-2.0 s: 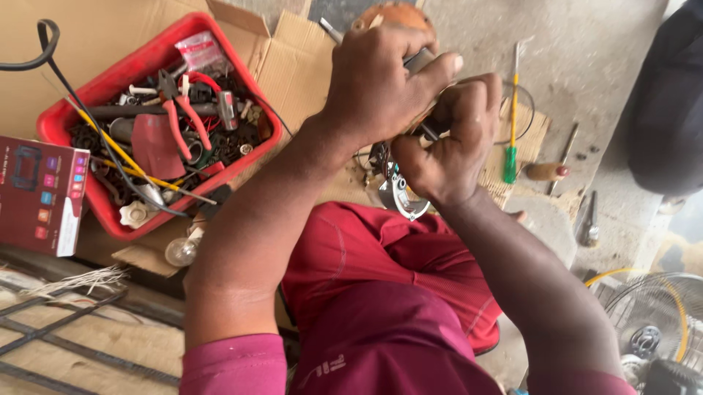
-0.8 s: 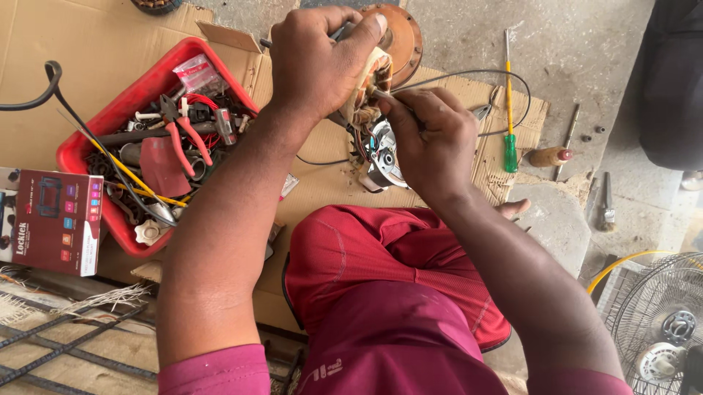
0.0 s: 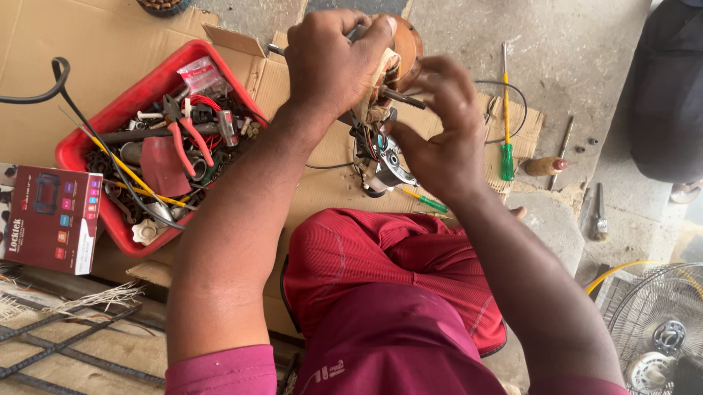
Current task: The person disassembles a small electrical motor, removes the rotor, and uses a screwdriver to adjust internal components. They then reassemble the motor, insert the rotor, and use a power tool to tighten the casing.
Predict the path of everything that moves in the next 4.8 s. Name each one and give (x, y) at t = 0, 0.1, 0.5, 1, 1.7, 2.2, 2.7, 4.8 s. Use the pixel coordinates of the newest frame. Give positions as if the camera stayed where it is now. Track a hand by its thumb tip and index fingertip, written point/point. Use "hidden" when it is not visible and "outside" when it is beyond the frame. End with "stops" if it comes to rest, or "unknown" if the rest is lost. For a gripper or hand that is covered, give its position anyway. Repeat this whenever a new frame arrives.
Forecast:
electric fan motor with copper windings and shaft: (368, 77) (369, 76) (369, 76) (375, 78) (381, 72) (378, 60) (297, 111) hidden
metal motor end cover with white gearbox: (395, 156) (395, 156) (395, 156) (395, 156) (395, 156) (431, 109) (359, 164) hidden
small oil bottle with red cap: (544, 166) (544, 166) (544, 166) (544, 166) (544, 166) (544, 166) (558, 133) (386, 93)
left hand: (386, 18)/(368, 45) (387, 19)/(370, 43) (390, 17)/(372, 34) (394, 19)/(376, 38) (398, 19)/(381, 26) (381, 11)/(371, 20) (287, 85)/(282, 73) unknown
right hand: (402, 96)/(404, 106) (407, 89)/(405, 107) (398, 97)/(404, 97) (405, 95)/(407, 106) (409, 92)/(409, 99) (537, 133)/(536, 133) (572, 147)/(550, 145) (401, 116)/(412, 85)

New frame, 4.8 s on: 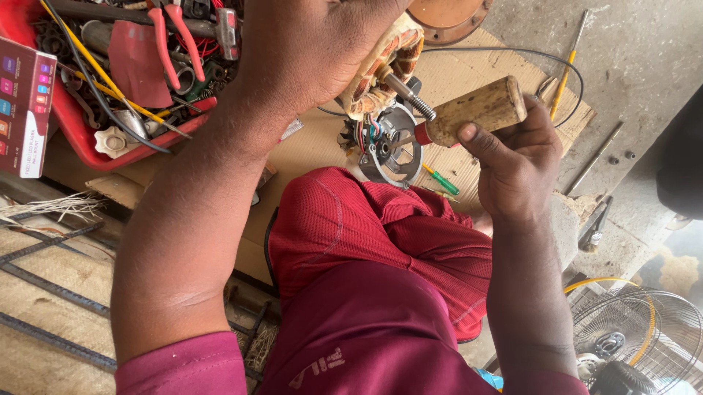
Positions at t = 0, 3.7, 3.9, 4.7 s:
right hand: (469, 128)/(497, 89) (477, 125)/(497, 90) (557, 106)/(542, 78) (663, 57)/(673, 11)

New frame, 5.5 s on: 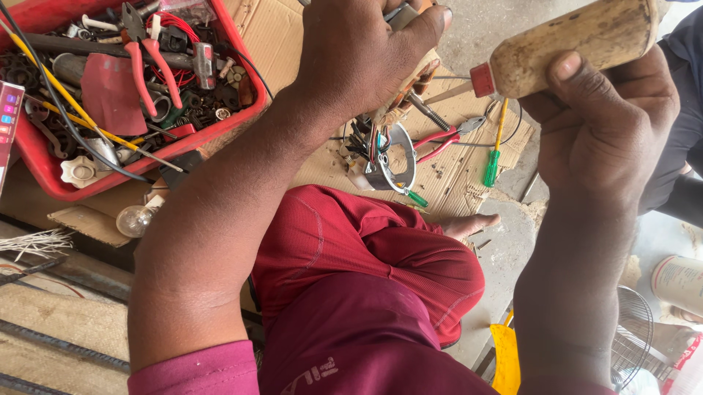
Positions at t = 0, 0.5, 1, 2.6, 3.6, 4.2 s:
electric fan motor with copper windings and shaft: (401, 68) (405, 67) (403, 66) (421, 61) (398, 59) (421, 62)
metal motor end cover with white gearbox: (390, 159) (392, 158) (394, 157) (423, 138) (435, 117) (427, 152)
small oil bottle with red cap: (571, 46) (594, 55) (609, 63) (501, 110) (515, 229) (515, 229)
left hand: (446, 19)/(415, 16) (450, 16)/(420, 10) (447, 11)/(417, 10) outside/(426, 10) outside/(390, 15) outside/(418, 17)
right hand: (571, 57)/(579, 35) (590, 76)/(611, 50) (599, 88)/(623, 58) (533, 112)/(496, 109) (545, 243)/(530, 229) (405, 195)/(427, 139)

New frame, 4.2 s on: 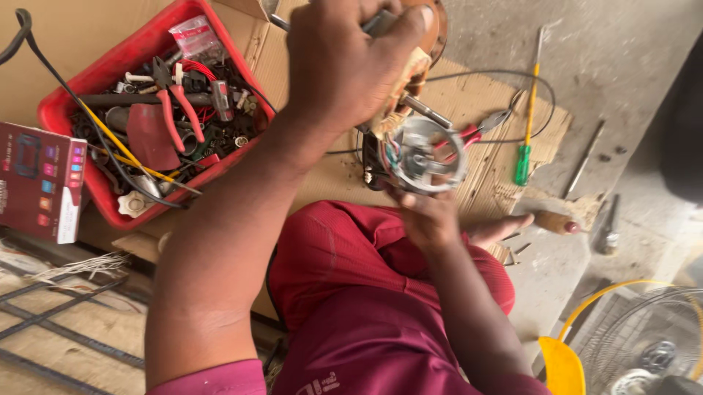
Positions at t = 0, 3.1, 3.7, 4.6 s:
electric fan motor with copper windings and shaft: (390, 79) (421, 117) (425, 124) (428, 128)
metal motor end cover with white gearbox: (426, 156) (459, 152) (466, 157) (471, 157)
left hand: (422, 9)/(380, 39) (455, 69)/(441, 64) (472, 53)/(440, 74) (460, 58)/(444, 79)
right hand: (407, 201)/(427, 143) (416, 194)/(496, 131) (422, 204)/(503, 142) (429, 206)/(501, 146)

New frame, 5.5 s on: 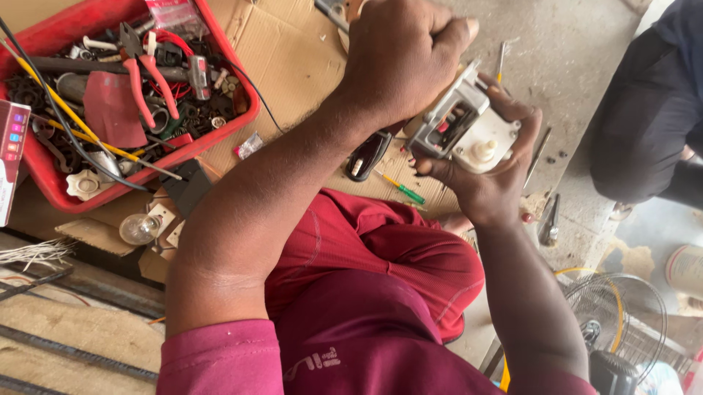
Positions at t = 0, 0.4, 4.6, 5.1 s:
electric fan motor with copper windings and shaft: (431, 93) (427, 96) (491, 70) (486, 70)
metal motor end cover with white gearbox: (464, 123) (459, 128) (537, 87) (530, 84)
left hand: (473, 21)/(441, 56) (469, 23)/(438, 51) (485, 113)/(500, 45) unknown
right hand: (423, 169)/(493, 111) (415, 165)/(486, 113) (554, 109)/(525, 78) (551, 91)/(510, 71)

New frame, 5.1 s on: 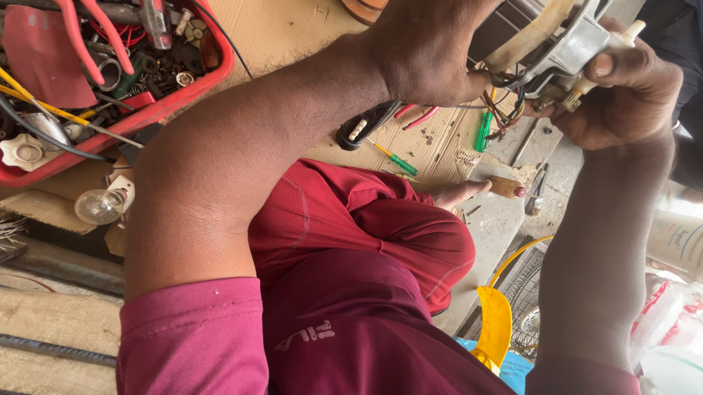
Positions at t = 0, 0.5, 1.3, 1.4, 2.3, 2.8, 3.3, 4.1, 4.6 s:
electric fan motor with copper windings and shaft: (522, 31) (523, 28) (532, 47) (536, 52) (489, 157) (507, 150) (491, 163) (484, 163) (475, 163)
metal motor end cover with white gearbox: (577, 55) (578, 55) (571, 98) (566, 105) (533, 187) (554, 185) (540, 190) (529, 189) (517, 185)
right hand: (605, 67)/(552, 34) (565, 101)/(564, 29) (533, 147)/(581, 66) (534, 152)/(579, 67) (497, 237)/(554, 131) (509, 239)/(578, 157) (495, 246)/(558, 165) (484, 245)/(552, 158) (472, 238)/(539, 159)

